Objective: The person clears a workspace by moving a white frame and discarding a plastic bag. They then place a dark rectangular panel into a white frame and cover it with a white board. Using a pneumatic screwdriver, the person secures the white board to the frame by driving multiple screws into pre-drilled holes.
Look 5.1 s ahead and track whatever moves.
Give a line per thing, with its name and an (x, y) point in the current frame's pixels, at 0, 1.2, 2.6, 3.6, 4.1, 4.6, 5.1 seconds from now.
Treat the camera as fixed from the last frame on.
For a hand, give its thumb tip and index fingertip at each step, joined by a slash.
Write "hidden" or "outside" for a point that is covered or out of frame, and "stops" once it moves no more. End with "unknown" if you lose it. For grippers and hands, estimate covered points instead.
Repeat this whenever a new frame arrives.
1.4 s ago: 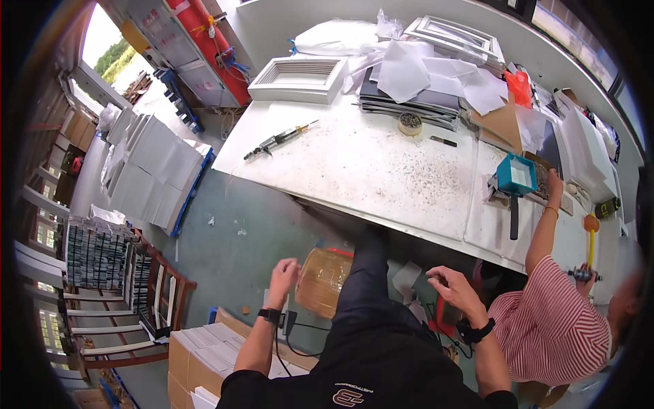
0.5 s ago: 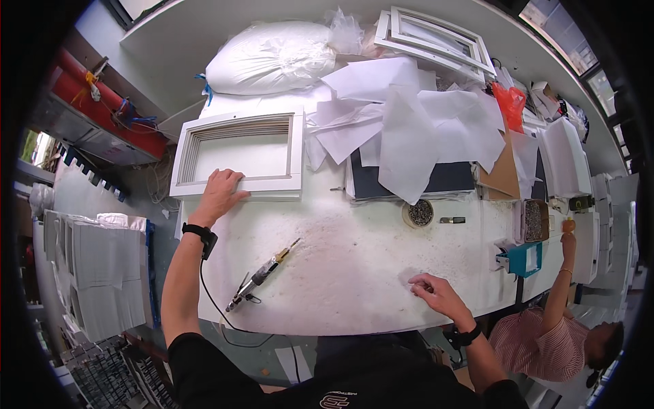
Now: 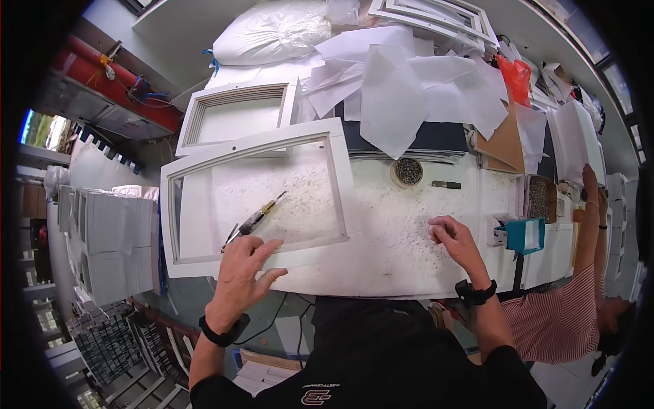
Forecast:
white rectangular frame: (255, 199) (360, 236) stops
bunch of thin white wrapping sheets: (404, 87) (404, 87) (413, 64) (456, 53) (525, 68) (519, 129) (385, 95)
left hand: (282, 272)/(278, 241) (382, 235)/(383, 206) (376, 78)/(353, 66) (386, 65)/(378, 55) (335, 76)/(336, 70) (422, 87)/(433, 100) (348, 90)/(372, 96)
right hand: (437, 228)/(431, 225) (462, 154)/(471, 140) (422, 78)/(423, 82) (456, 64)/(453, 61) (544, 70)/(530, 60) (527, 137)/(518, 122) (442, 113)/(424, 94)

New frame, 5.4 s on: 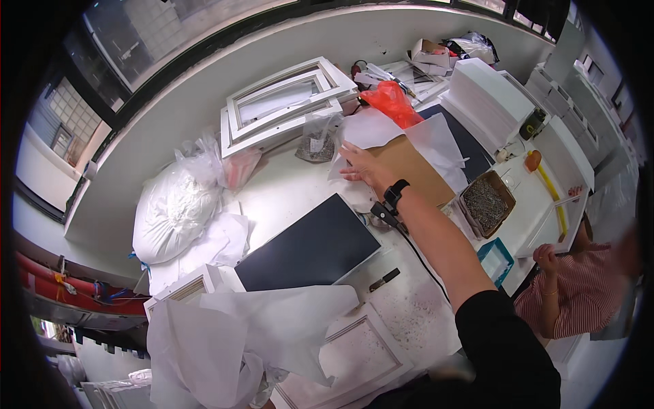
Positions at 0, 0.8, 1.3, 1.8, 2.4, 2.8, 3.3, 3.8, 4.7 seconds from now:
bunch of thin white wrapping sheets: (240, 343) (343, 359) (416, 390) (498, 405) (556, 387) (573, 384) (576, 392) hidden (562, 289)
left hand: (189, 324)/(203, 306) (280, 342)/(281, 323) (403, 372)/(400, 343) (507, 400)/(521, 364) (553, 389)/(543, 382) (566, 390)/(568, 380) (561, 403)/(575, 393) (557, 389)/(572, 379) (520, 388)/(524, 379)
right hand: (341, 148)/(343, 146) (390, 357)/(376, 351) (428, 402)/(423, 340) (501, 399)/(515, 373) (545, 404)/(558, 404) outside/(560, 395) (577, 397)/(579, 387) unknown

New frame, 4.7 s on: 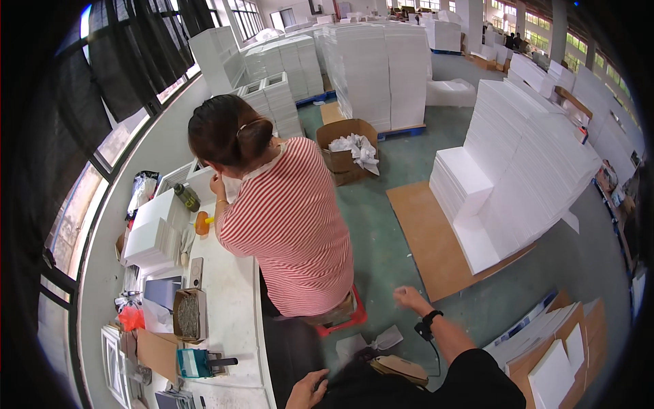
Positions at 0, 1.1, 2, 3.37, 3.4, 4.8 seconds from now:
bunch of thin white wrapping sheets: (361, 151) (361, 151) (361, 151) (388, 162) (387, 164) (355, 127)
left hand: (327, 385)/(328, 372) (342, 382)/(343, 371) (417, 287)/(418, 282) (382, 187)/(381, 181) (382, 188)/(380, 183) (436, 246)/(435, 249)
right hand: (393, 294)/(394, 294) (406, 330)/(406, 331) (469, 302)/(468, 306) (445, 216)/(445, 227) (443, 215)/(443, 226) (460, 230)/(459, 233)

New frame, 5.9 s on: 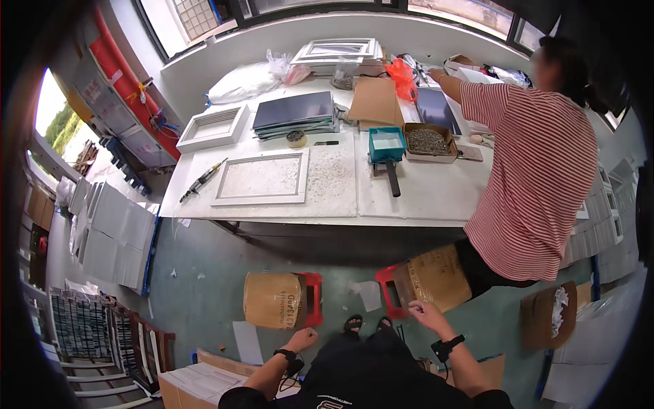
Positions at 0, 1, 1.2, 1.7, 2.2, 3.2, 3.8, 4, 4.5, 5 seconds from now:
dark rectangular panel: (294, 109) (294, 109) (294, 109) (294, 108) (300, 110) (302, 109) (302, 94) (303, 91) (312, 81) (330, 83)
left hand: (318, 336)/(317, 336) (244, 168)/(240, 165) (252, 134)/(244, 131) (261, 131)/(255, 126) (274, 133)/(271, 126) (268, 131)/(268, 123) (270, 131)/(269, 123) stops
right hand: (413, 311)/(412, 308) (316, 153)/(316, 150) (322, 122)/(326, 118) (329, 115)/(336, 113) (346, 113)/(353, 113) (353, 118)/(355, 124) (343, 86)/(346, 91) (329, 80)/(334, 88) (337, 77)/(338, 86) (349, 88)/(349, 94)

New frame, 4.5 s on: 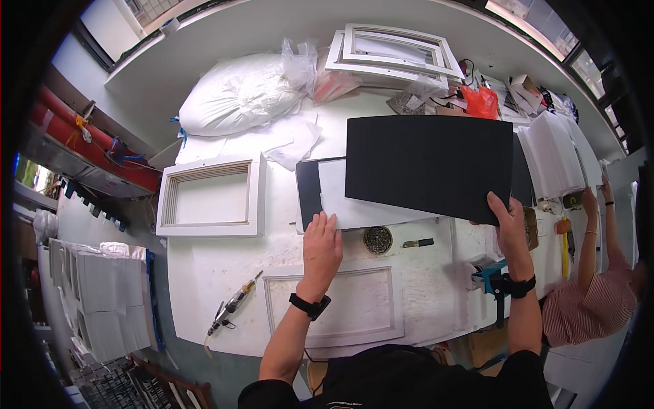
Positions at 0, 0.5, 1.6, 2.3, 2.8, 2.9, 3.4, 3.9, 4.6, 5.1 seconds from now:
dark rectangular panel: (429, 167) (460, 178) (418, 198) (356, 301) (344, 295) (343, 296) (337, 297) (336, 299) stops
left hand: (338, 233)/(332, 215) (338, 234)/(331, 213) (341, 260)/(324, 238) (291, 335)/(279, 324) (273, 323)/(262, 313) (273, 323)/(263, 314) (272, 323)/(262, 314) (268, 322)/(261, 312) (371, 300)/(367, 274) (341, 319)/(334, 289)
right hand: (491, 193)/(479, 196) (504, 220)/(494, 220) (475, 259)/(471, 244) (414, 298)/(408, 291) (396, 295)/(391, 289) (394, 296)/(390, 291) (388, 298)/(384, 291) (383, 304)/(399, 316) (383, 309)/(405, 311) (383, 307)/(400, 317)

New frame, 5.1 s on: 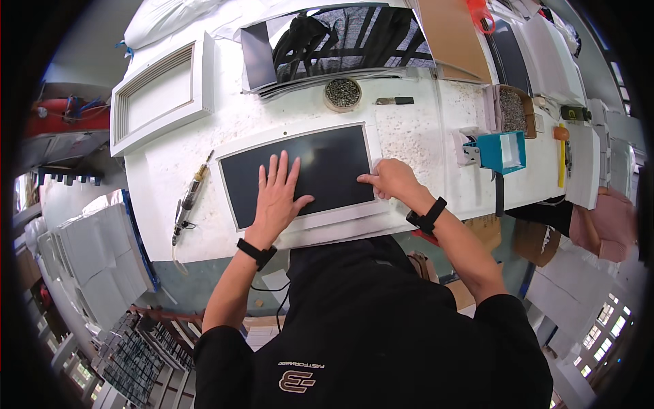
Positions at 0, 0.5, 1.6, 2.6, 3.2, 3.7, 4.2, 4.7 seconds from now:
teal glue applicator with black handle: (501, 151) (501, 151) (494, 146) (406, 145) (387, 146) (314, 149) (225, 155) (378, 129)
left hand: (310, 197)/(297, 159) (251, 228)/(249, 189) (460, 167)/(458, 130) (254, 218)/(239, 205) (238, 216)/(219, 210) (242, 214)/(221, 208) stops
right hand: (360, 180)/(381, 193) (363, 179)/(384, 193) (483, 172)/(490, 177) (434, 160)/(437, 154) (417, 156)/(420, 150) (350, 158)/(352, 147) (263, 160)/(267, 149) (403, 148)/(405, 143)

